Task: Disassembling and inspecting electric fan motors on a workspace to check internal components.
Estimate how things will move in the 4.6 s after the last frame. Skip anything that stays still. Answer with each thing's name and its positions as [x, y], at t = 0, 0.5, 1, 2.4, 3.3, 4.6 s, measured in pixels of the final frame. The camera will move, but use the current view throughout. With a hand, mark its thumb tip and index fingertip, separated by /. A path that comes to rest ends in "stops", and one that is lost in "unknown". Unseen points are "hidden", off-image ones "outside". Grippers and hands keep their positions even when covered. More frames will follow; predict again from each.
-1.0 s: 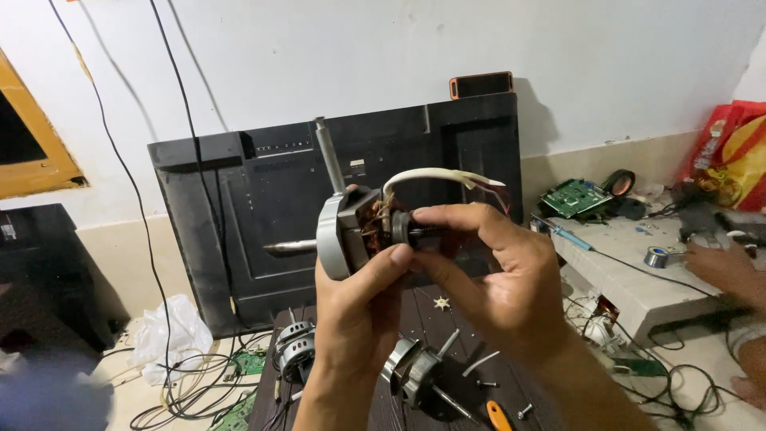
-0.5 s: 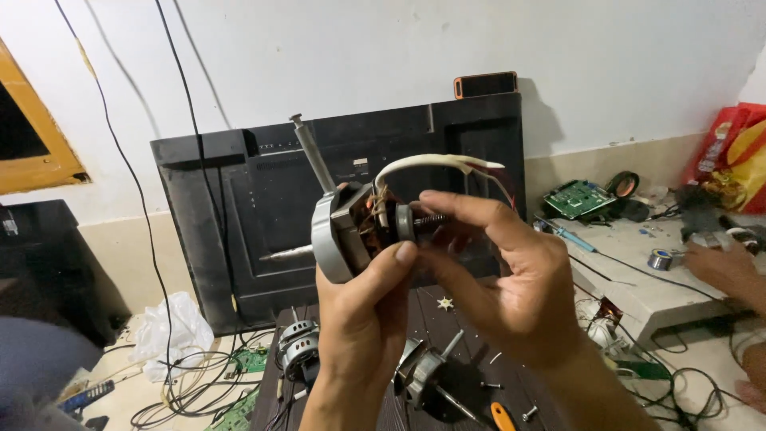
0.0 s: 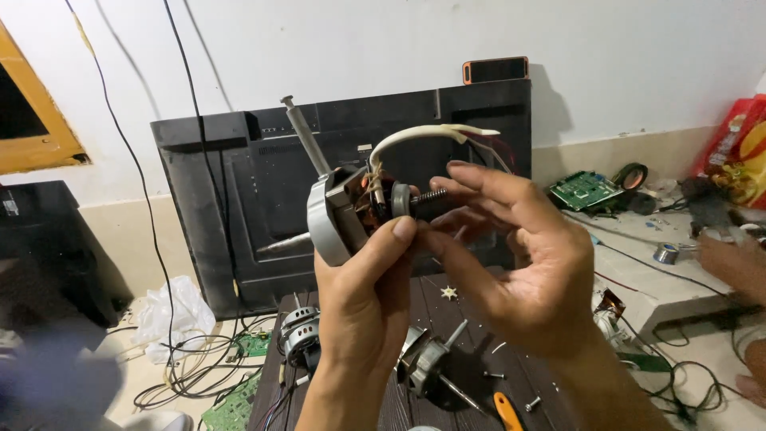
open fan motor with shaft and wires: [348, 214] [312, 212] [320, 211] [405, 222] [403, 219] [401, 215]
round silver motor end cover: hidden outside outside [490, 206] [472, 228] [475, 219]
left hand: [405, 227]/[384, 183] [370, 220]/[333, 184] [375, 217]/[351, 187] [468, 247]/[395, 177] [411, 219]/[409, 184] [430, 227]/[406, 181]
right hand: [435, 248]/[460, 173] outside outside/[408, 416] [487, 263]/[522, 180] [477, 292]/[499, 188] [481, 282]/[483, 180]

